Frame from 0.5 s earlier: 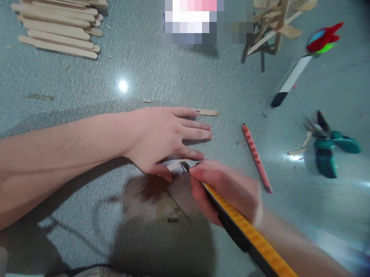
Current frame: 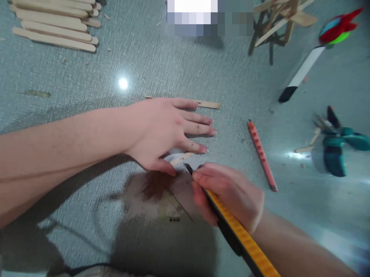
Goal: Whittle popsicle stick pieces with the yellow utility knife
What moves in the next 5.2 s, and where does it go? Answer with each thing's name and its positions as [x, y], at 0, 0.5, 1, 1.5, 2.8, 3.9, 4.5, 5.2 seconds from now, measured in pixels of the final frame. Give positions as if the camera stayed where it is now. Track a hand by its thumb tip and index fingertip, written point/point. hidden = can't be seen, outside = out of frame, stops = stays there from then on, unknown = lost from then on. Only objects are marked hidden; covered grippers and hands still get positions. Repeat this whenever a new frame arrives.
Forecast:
yellow utility knife: [232, 225] [237, 221] [236, 224] [240, 221] [238, 220] [299, 232] [331, 231] [272, 201]
thin whittled popsicle stick: [180, 159] [181, 159] [180, 159] [181, 158] [179, 157] [180, 155] [184, 167] [218, 162]
small clear triangle ruler: [175, 210] [175, 210] [175, 210] [175, 210] [175, 210] [175, 210] [179, 218] [179, 218]
left hand: [174, 173]/[204, 154] [173, 173]/[205, 154] [174, 170]/[206, 153] [175, 170]/[203, 153] [174, 171]/[204, 152] [181, 166]/[195, 150] [190, 158]/[182, 158] [203, 158]/[200, 157]
right hand: [196, 186]/[194, 199] [196, 179]/[186, 181] [194, 181]/[190, 188] [197, 180]/[193, 184] [193, 172]/[204, 190] [223, 176]/[226, 176] [232, 161]/[251, 163] [215, 165]/[237, 150]

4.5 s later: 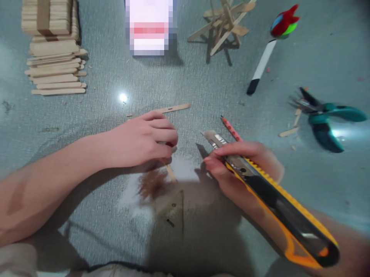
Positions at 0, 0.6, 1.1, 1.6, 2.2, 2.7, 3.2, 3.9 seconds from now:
yellow utility knife: [275, 202] [235, 185] hidden hidden [271, 198] [275, 200] [263, 199] [248, 197]
thin whittled popsicle stick: [169, 168] [191, 159] [192, 168] [194, 181] [191, 162] [190, 162] [181, 155] [175, 155]
left hand: [171, 159]/[168, 160] [180, 158]/[177, 158] unknown
right hand: [204, 157]/[214, 156] [193, 162]/[201, 148] unknown

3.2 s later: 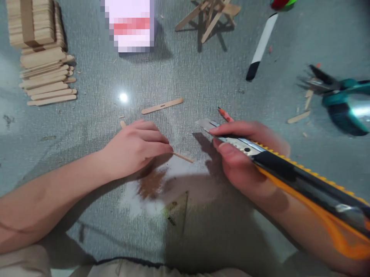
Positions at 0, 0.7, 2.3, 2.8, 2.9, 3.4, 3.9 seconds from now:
yellow utility knife: [260, 196] [245, 195] [224, 208] [232, 205] [233, 205] [236, 203] [232, 205]
left hand: [163, 148]/[172, 153] [166, 146]/[166, 153] [166, 142]/[165, 148] [167, 142]/[165, 149] [168, 143]/[165, 149] [168, 143]/[165, 150] [165, 140]/[165, 150]

